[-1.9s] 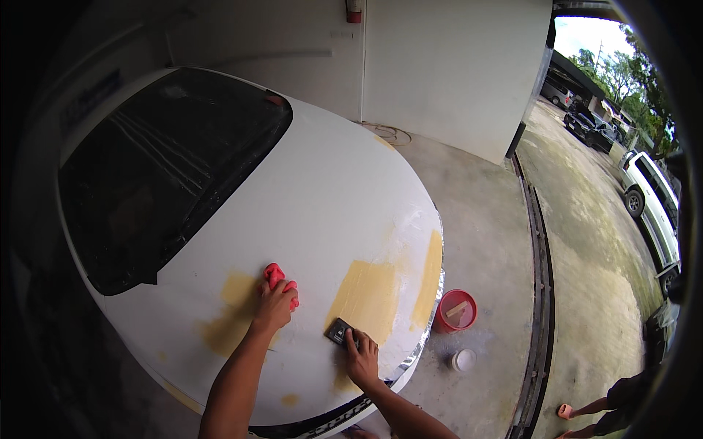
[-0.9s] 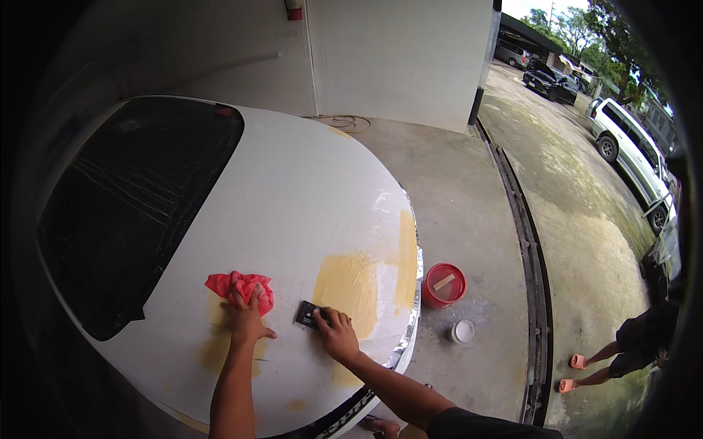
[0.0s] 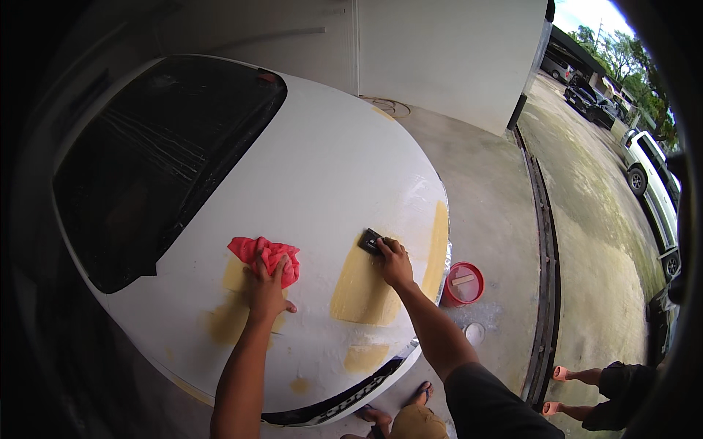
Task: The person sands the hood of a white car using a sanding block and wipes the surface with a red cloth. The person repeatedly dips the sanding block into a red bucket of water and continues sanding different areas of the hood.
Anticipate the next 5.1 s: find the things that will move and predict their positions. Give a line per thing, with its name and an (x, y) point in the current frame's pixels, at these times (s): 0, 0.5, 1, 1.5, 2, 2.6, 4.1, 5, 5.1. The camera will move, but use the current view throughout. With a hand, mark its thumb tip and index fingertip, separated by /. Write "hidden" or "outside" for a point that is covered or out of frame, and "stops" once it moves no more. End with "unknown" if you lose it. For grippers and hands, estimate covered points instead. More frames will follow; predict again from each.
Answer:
black sanding block: (373, 243) (362, 299) (376, 283) (377, 254) (353, 309) (355, 284) (346, 305) (356, 263) (348, 310)
right hand: (379, 270)/(376, 251) (366, 308)/(371, 290) (380, 298)/(384, 279) (380, 279)/(386, 260) (356, 312)/(364, 293) (351, 299)/(361, 279) (362, 307)/(344, 294) (357, 282)/(353, 264) (353, 307)/(347, 289)

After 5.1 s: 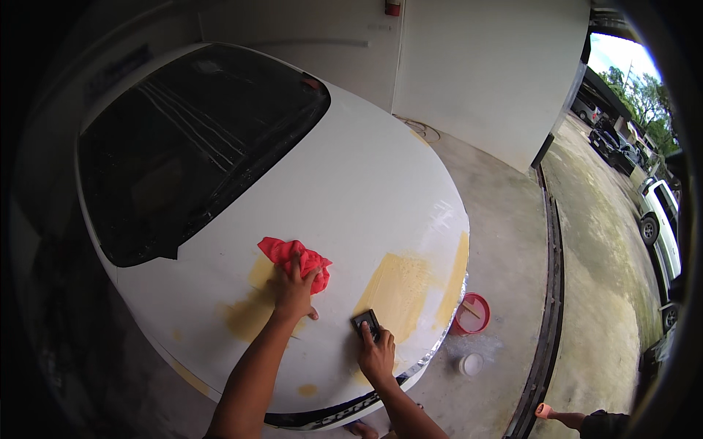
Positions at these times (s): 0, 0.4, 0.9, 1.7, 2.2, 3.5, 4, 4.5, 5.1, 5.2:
red cloth: (297, 260) (325, 261) (304, 280) stops
black sanding block: (366, 325) (369, 323) (384, 271) (377, 282) (361, 325) (386, 268) (362, 334) (398, 266) (379, 320) (401, 272)
left hand: (315, 319)/(317, 269) (334, 289)/(342, 272) (316, 299)/(322, 276) (317, 328)/(325, 282) stops
right hand: (371, 322)/(368, 304) (371, 328)/(369, 308) (377, 295)/(381, 279) (376, 305)/(375, 285) (366, 329)/(363, 310) (389, 292)/(385, 271) (375, 338)/(356, 326) (396, 288)/(388, 271) (385, 332)/(376, 312) (399, 297)/(398, 279)

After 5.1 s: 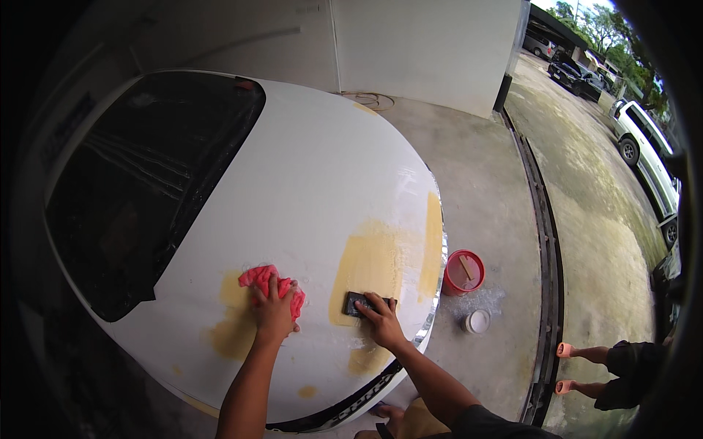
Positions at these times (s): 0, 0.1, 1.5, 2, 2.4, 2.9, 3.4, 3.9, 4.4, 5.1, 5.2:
red cloth: (272, 286) (272, 286) (273, 287) (275, 325) (274, 321) (273, 321) (272, 322) (266, 310) (327, 256) (266, 323) (265, 324)
black sanding block: (360, 305) (369, 251) (369, 278) (366, 303) (377, 312) (352, 300) (377, 315) (342, 303) (353, 301) (359, 258) (365, 310)
left hand: (295, 330)/(293, 285) (295, 330)/(293, 285) (298, 331)/(294, 285) (310, 350)/(291, 328) (323, 352)/(291, 319) (323, 349)/(291, 315) (321, 351)/(289, 315) (295, 320)/(282, 306) (327, 272)/(324, 265) (303, 360)/(271, 325) (304, 363)/(272, 328)
right hand: (370, 315)/(355, 298) (374, 277)/(368, 259) (380, 296)/(366, 282) (381, 297)/(366, 289) (385, 313)/(369, 320) (371, 301)/(354, 308) (384, 313)/(370, 316) (369, 309)/(353, 306) (367, 310)/(353, 300) (368, 288)/(359, 275) (374, 312)/(360, 304)

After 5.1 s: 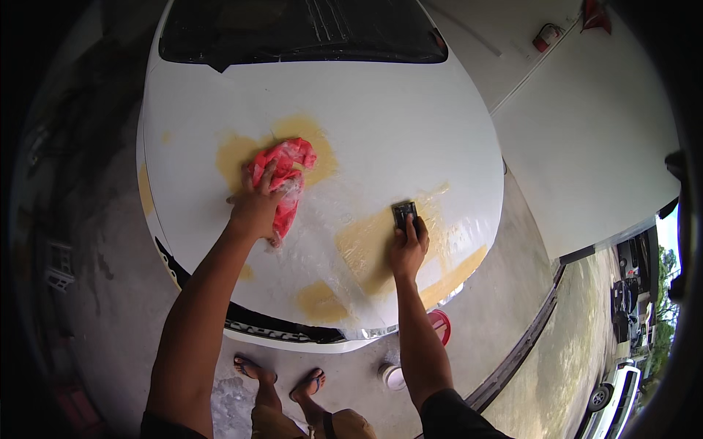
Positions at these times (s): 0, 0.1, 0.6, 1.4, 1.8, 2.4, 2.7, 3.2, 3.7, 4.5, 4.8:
red cloth: (282, 179) (281, 179) (279, 176) (281, 179) (285, 184) (288, 183) (299, 171) (365, 184) (304, 170) stops
black sanding block: (405, 217) (364, 260) (418, 215) (369, 243) (341, 251) (402, 216) (403, 210) (342, 248) (404, 208) (377, 225) (399, 216)
left hand: (272, 241)/(284, 186) (270, 243)/(281, 189) (268, 238)/(283, 184) (266, 247)/(282, 196) (270, 250)/(292, 195) (273, 253)/(294, 198) (289, 207)/(301, 186) (364, 185)/(372, 182) (287, 214)/(304, 173) stops
right hand: (384, 247)/(391, 229) (367, 271)/(367, 251) (396, 245)/(402, 228) (370, 258)/(374, 239) (352, 258)/(365, 236) (382, 228)/(398, 220) (381, 223)/(398, 214) (343, 250)/(356, 232) (385, 226)/(396, 210) (368, 242)/(376, 223) (388, 242)/(388, 217)

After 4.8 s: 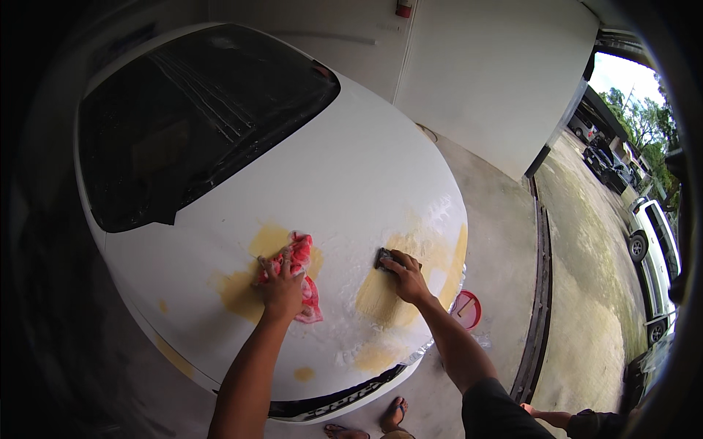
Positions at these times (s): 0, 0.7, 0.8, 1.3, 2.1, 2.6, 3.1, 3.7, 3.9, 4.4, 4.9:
red cloth: (297, 272) (295, 273) (295, 273) (294, 273) (293, 274) (295, 273) (295, 273) (292, 258) (272, 194) (267, 199) (267, 199)
black sanding block: (390, 260) (365, 301) (370, 300) (385, 264) (382, 323) (379, 327) (375, 329) (384, 317) (405, 265) (388, 295) (412, 286)
right hand: (394, 283)/(382, 266) (371, 311)/(358, 296) (374, 310)/(360, 297) (383, 288)/(379, 270) (389, 333)/(380, 323) (394, 333)/(380, 327) (393, 337)/(378, 327) (394, 320)/(388, 301) (410, 288)/(409, 269) (399, 308)/(400, 289) (407, 303)/(416, 289)

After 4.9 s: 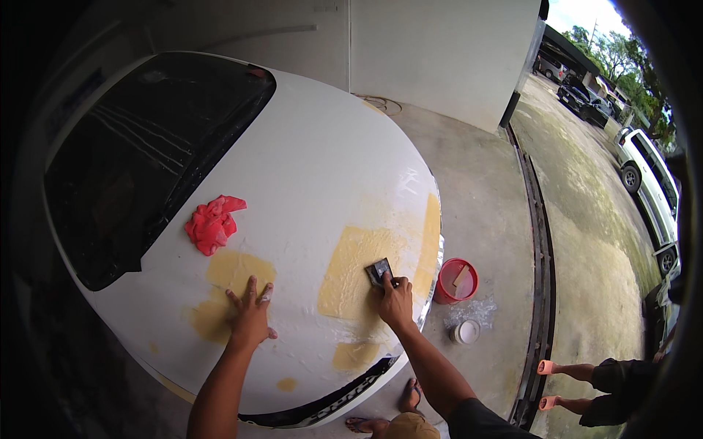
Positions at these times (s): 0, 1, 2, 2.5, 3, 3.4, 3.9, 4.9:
black sanding block: (380, 274) (371, 245) (344, 283) (360, 243) (369, 272) (375, 253) (350, 290) (335, 284)
right hand: (378, 293)/(385, 277) (377, 276)/(374, 254) (347, 297)/(349, 278) (350, 272)/(361, 255) (367, 296)/(367, 276) (370, 295)/(361, 277) (366, 291)/(352, 281) (351, 298)/(334, 288)

